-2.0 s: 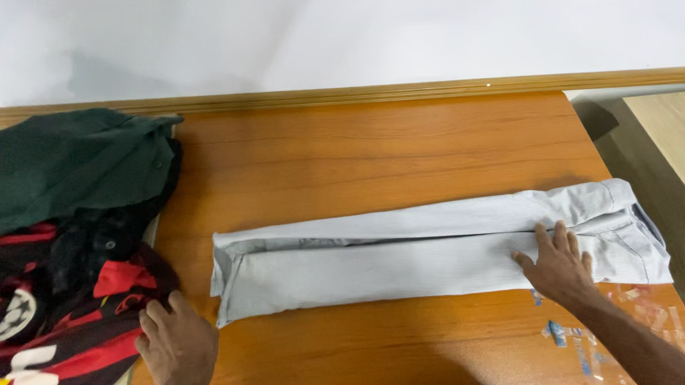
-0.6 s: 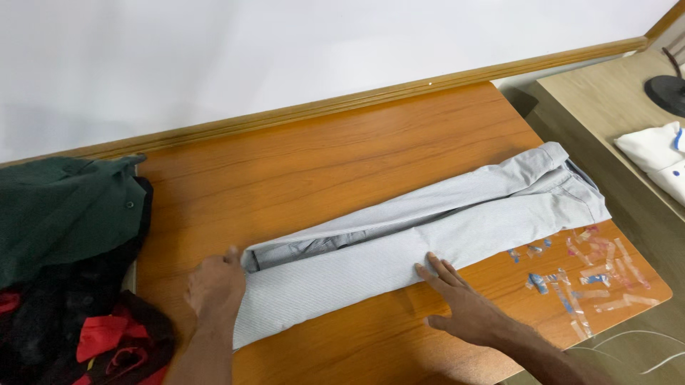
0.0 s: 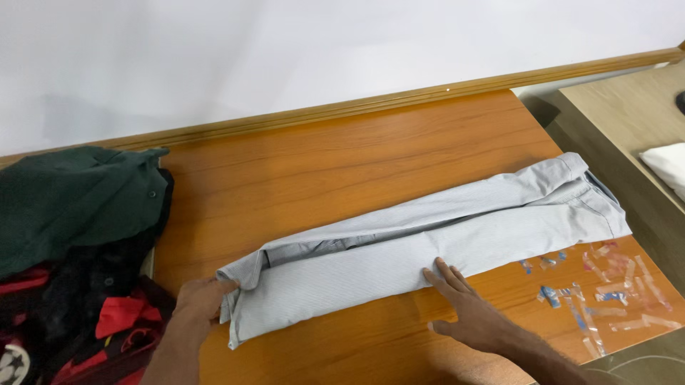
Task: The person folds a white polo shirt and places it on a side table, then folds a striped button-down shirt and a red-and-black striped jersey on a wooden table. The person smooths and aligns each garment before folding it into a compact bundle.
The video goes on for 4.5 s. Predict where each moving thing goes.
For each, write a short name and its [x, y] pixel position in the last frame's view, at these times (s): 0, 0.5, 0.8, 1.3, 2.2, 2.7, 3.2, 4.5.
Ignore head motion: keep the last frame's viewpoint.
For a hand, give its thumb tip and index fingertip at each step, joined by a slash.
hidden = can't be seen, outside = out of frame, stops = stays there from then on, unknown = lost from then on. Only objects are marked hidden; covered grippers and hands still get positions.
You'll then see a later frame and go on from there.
light striped button-down shirt: [426, 242] [425, 232] [445, 233] [427, 239] [419, 226] [426, 225] [426, 225] [444, 221]
left hand: [236, 282]/[230, 289] [243, 283]/[210, 272] [261, 272]/[237, 235] [272, 249]/[277, 244] [283, 248]/[267, 223] [326, 247]/[303, 225] [267, 238]/[231, 259] [278, 197]/[250, 183]
right hand: [434, 328]/[426, 270] [445, 322]/[424, 267] [450, 267]/[449, 242] [567, 187]/[575, 185] [559, 166]/[572, 180] [476, 245]/[479, 197] [471, 245]/[475, 203] [476, 236]/[480, 203]

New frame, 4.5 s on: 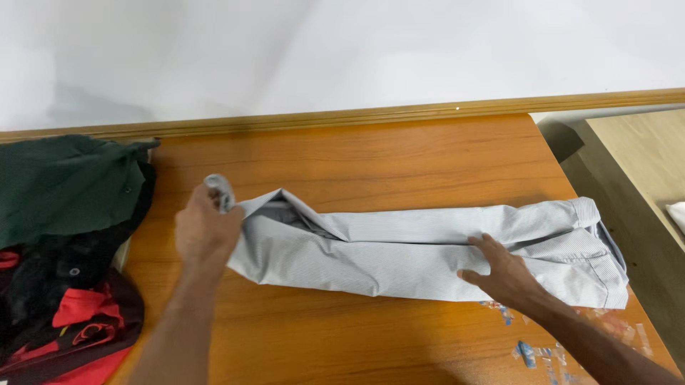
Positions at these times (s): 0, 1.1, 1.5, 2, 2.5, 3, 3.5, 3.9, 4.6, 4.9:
light striped button-down shirt: [423, 252] [496, 262] [504, 259] [503, 252] [503, 252] [508, 261] [507, 268] [426, 281] [482, 269] [472, 270]
left hand: [240, 208]/[215, 190] [433, 253]/[420, 239] [440, 295]/[427, 244] [440, 276]/[428, 240] [441, 294]/[427, 238] [386, 274]/[352, 262] [386, 274]/[366, 275] [311, 246]/[289, 237] [501, 300]/[472, 257] [466, 332]/[445, 276]
right hand: [457, 273]/[470, 237] [485, 230]/[471, 238] [488, 244]/[490, 249] [437, 277]/[443, 236] [444, 289]/[450, 234] [478, 298]/[484, 244] [462, 308]/[465, 270] [450, 315]/[441, 278] [548, 249]/[532, 250] [533, 264]/[549, 251]

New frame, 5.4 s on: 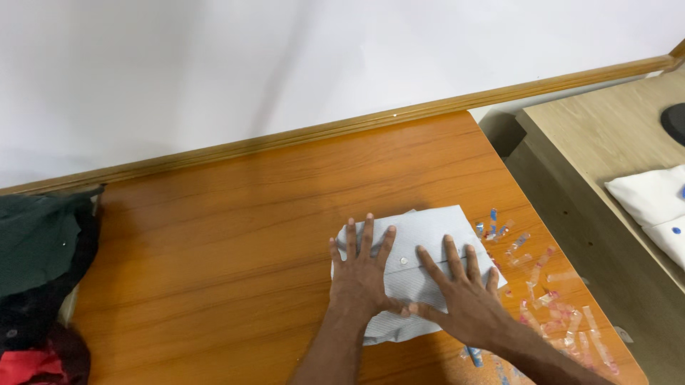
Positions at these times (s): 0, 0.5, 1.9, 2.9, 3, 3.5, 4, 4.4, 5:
light striped button-down shirt: [415, 273] [415, 273] [415, 273] [410, 258] [413, 258] [414, 263] [470, 207] [424, 289] [418, 297]
left hand: [407, 320]/[391, 228] [390, 329]/[388, 227] [369, 319]/[365, 236] [363, 293]/[339, 289] [361, 277]/[344, 286] [369, 254]/[356, 260] [517, 270]/[522, 250] [444, 378]/[449, 343] [411, 300]/[403, 308]
right hand: [408, 309]/[421, 249] [418, 334]/[420, 251] [445, 295]/[419, 229] [471, 289]/[506, 288] [472, 290]/[458, 298] [479, 298]/[461, 292] [537, 217]/[493, 219] [485, 300]/[474, 317] [433, 295]/[457, 307]

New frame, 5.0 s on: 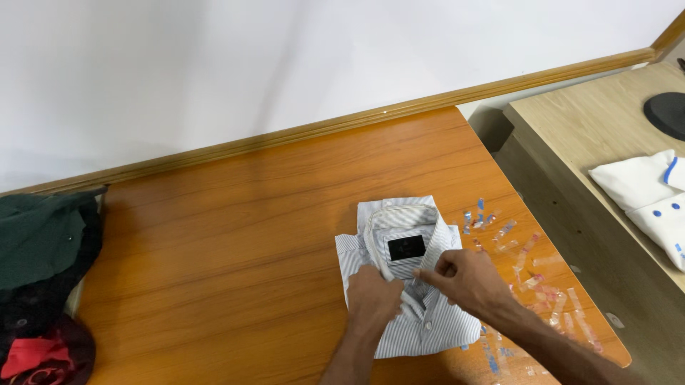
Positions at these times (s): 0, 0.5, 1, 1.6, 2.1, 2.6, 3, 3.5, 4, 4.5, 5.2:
light striped button-down shirt: [408, 278] [408, 267] [409, 264] [409, 269] [410, 271] stops
left hand: [401, 280]/[394, 288] [408, 296]/[403, 284] [409, 265]/[412, 256] [404, 268]/[397, 266] [418, 272]/[407, 267] [418, 269]/[407, 267] [419, 269]/[407, 264] [418, 271]/[404, 268] [412, 274]/[405, 275] [413, 289]/[409, 266] [419, 300]/[416, 288]
right hand: [421, 276]/[444, 287] [439, 293]/[438, 284] [440, 274]/[431, 262] [440, 283]/[440, 272] [431, 283]/[427, 270] [429, 282]/[429, 267] [425, 285]/[430, 267] [422, 290]/[426, 272] [419, 299]/[421, 281] [419, 299]/[420, 274] [432, 286]/[426, 258]

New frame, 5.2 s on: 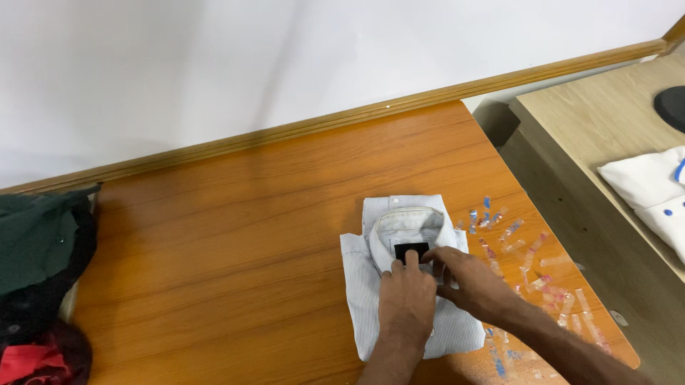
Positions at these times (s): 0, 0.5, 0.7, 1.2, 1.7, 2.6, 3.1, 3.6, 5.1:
left hand: [421, 304]/[417, 291] [431, 307]/[422, 294] [435, 307]/[434, 300] [414, 296]/[414, 289] [420, 283]/[420, 271] [435, 297]/[424, 281] [430, 296]/[420, 280] [429, 295]/[423, 284] [424, 304]/[412, 286]
right hand: [434, 290]/[428, 260] [443, 287]/[430, 302] [441, 299]/[433, 304] [443, 295]/[440, 301] [441, 295]/[438, 299] [447, 297]/[434, 295] [440, 298]/[435, 301] [437, 297]/[431, 301] [430, 290]/[422, 301]

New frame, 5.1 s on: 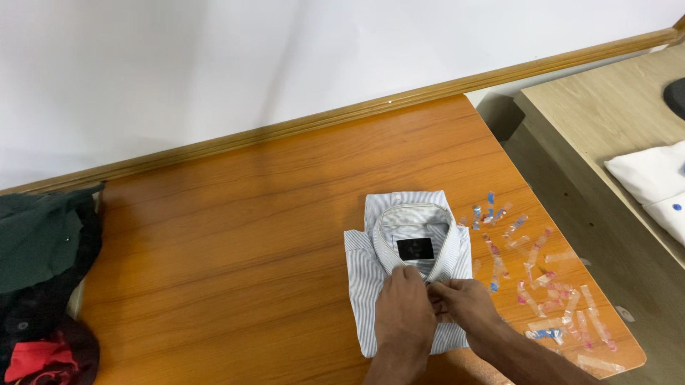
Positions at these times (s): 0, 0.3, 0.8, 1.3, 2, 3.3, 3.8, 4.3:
left hand: [425, 298]/[413, 280] [420, 289]/[418, 286] [423, 288]/[416, 292] [427, 291]/[416, 289] [428, 288]/[416, 294] [413, 289]/[404, 283] [418, 284]/[393, 272] [370, 267]/[356, 258]
right hand: [432, 285]/[424, 296] [431, 283]/[426, 295] [434, 290]/[430, 299] [431, 290]/[433, 297] [431, 289]/[428, 296] [427, 297]/[429, 295] [439, 290]/[446, 291] [458, 281]/[462, 268]

